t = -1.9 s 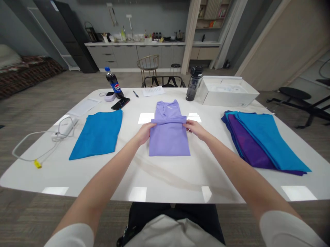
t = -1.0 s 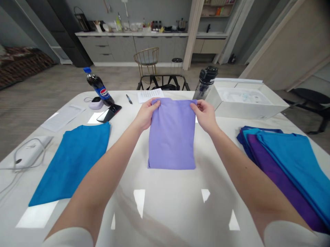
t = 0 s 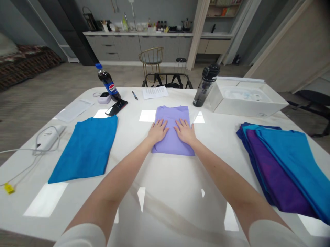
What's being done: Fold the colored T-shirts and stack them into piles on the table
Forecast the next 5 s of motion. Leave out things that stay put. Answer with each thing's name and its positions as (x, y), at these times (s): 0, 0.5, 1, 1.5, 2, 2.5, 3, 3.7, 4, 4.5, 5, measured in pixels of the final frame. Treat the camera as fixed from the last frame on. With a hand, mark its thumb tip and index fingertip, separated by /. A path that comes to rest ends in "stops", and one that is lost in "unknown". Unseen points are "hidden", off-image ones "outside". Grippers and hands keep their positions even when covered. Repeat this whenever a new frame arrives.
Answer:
lavender T-shirt: (172, 130) (172, 130) (172, 130) (172, 130) (172, 130) (172, 130) (174, 134) (174, 138) (174, 139) (176, 160) (176, 166)
left hand: (168, 127)/(166, 120) (171, 116)/(171, 111) (175, 125)/(175, 120) (173, 130)/(174, 123) (173, 143)/(172, 135) (165, 157)/(162, 145) (154, 154)/(155, 148) (152, 159)/(154, 154) (158, 162)/(159, 155) (156, 189)/(160, 189) (161, 143)/(156, 135)
right hand: (176, 126)/(177, 121) (173, 116)/(172, 111) (176, 112)/(182, 108) (175, 132)/(175, 126) (175, 141)/(176, 132) (185, 157)/(187, 146) (194, 154)/(195, 157) (197, 157)/(197, 160) (194, 158)/(196, 160) (197, 185)/(202, 193) (194, 145)/(197, 144)

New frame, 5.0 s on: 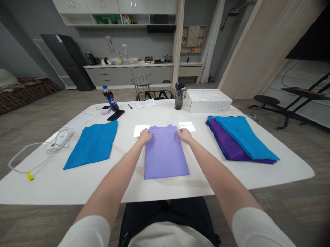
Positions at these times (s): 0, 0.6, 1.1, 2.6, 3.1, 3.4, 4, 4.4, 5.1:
lavender T-shirt: (166, 152) (165, 152) (166, 151) (168, 154) (181, 139) (251, 128) (262, 133) (234, 141) (234, 136)
left hand: (152, 133)/(148, 129) (153, 131)/(153, 130) (158, 125)/(158, 126) (152, 132)/(151, 131) (173, 116)/(174, 116) (235, 104)/(235, 104) (245, 106)/(244, 104) (212, 123)/(207, 117) (157, 135)/(159, 134)
right hand: (176, 132)/(178, 132) (174, 130)/(174, 128) (180, 128)/(181, 130) (173, 128)/(175, 130) (203, 123)/(206, 128) (296, 117)/(294, 123) (293, 106)/(289, 106) (241, 122)/(245, 117) (167, 136)/(166, 137)

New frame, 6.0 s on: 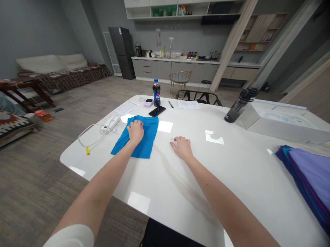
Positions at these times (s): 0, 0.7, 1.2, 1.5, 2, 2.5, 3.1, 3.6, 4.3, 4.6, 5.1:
blue T-shirt with chest logos: (138, 137) (160, 156) (211, 180) (229, 189) (219, 180) (207, 181) (211, 184) (199, 174) stops
left hand: (142, 125)/(143, 126) (152, 142)/(144, 137) (209, 150)/(204, 141) (228, 153)/(227, 145) (223, 153)/(216, 148) (190, 146)/(190, 144) (205, 132)/(205, 134) (157, 130)/(156, 126) (183, 139)/(178, 134) (184, 139)/(178, 134) (184, 137)/(185, 130)
right hand: (171, 142)/(174, 141) (186, 181)/(187, 182) (224, 237)/(228, 237) outside/(239, 244) (231, 192)/(232, 189) (229, 199)/(231, 198) (224, 178)/(227, 177) (205, 148)/(206, 144) (237, 144)/(236, 147) (264, 160)/(265, 154) (223, 145)/(220, 140)

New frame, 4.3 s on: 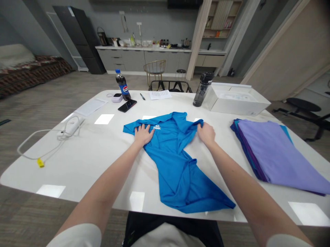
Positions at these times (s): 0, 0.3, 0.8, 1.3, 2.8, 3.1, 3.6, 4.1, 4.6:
blue T-shirt with chest logos: (173, 158) (175, 157) (174, 158) (173, 160) (179, 155) stops
left hand: (154, 129)/(150, 125) (154, 129)/(150, 125) (155, 127)/(156, 120) (157, 116)/(160, 112) (141, 119)/(139, 117) (134, 119)/(134, 115) (142, 118)/(138, 113) (167, 123)/(164, 118) (167, 117)/(164, 113)
right hand: (199, 124)/(200, 127) (220, 134)/(221, 128) (189, 127)/(188, 123) (192, 118)/(194, 113) (221, 122)/(222, 122) (223, 118)/(223, 115) (207, 119)/(211, 117) (189, 121)/(191, 118) (187, 116)/(190, 112)

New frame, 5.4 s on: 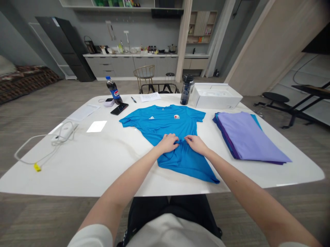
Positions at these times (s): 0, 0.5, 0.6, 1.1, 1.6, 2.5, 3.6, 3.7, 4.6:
blue T-shirt with chest logos: (172, 137) (165, 144) (165, 146) (167, 150) (167, 151) (167, 151) (159, 149) (161, 147) (160, 146)
left hand: (179, 145)/(179, 143) (131, 194)/(126, 191) (136, 186)/(127, 188) (150, 191)/(143, 192) (159, 148)/(159, 140) (140, 126)/(134, 121) (126, 123)/(122, 126) (126, 124)/(123, 127) (138, 117)/(138, 113)
right hand: (185, 139)/(183, 140) (184, 161)/(188, 158) (186, 165)/(191, 160) (207, 187)/(218, 191) (180, 149)/(180, 145) (185, 124)/(193, 121) (144, 115)/(144, 115) (131, 117)/(132, 116) (153, 109)/(154, 108)

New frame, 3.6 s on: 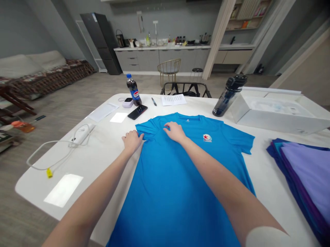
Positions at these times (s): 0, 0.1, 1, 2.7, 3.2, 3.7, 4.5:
blue T-shirt with chest logos: (178, 180) (181, 178) (180, 177) (195, 169) (178, 172) (176, 171) (173, 179)
left hand: (142, 134)/(137, 136) (141, 135)/(138, 138) (157, 130)/(157, 124) (208, 113)/(207, 113) (189, 126)/(182, 126) (185, 118)/(181, 118) (181, 131)/(179, 123)
right hand: (164, 128)/(164, 127) (148, 127)/(150, 125) (176, 122)/(178, 119) (233, 111)/(234, 116) (202, 121)/(199, 114) (205, 113)/(203, 113) (196, 124)/(199, 118)

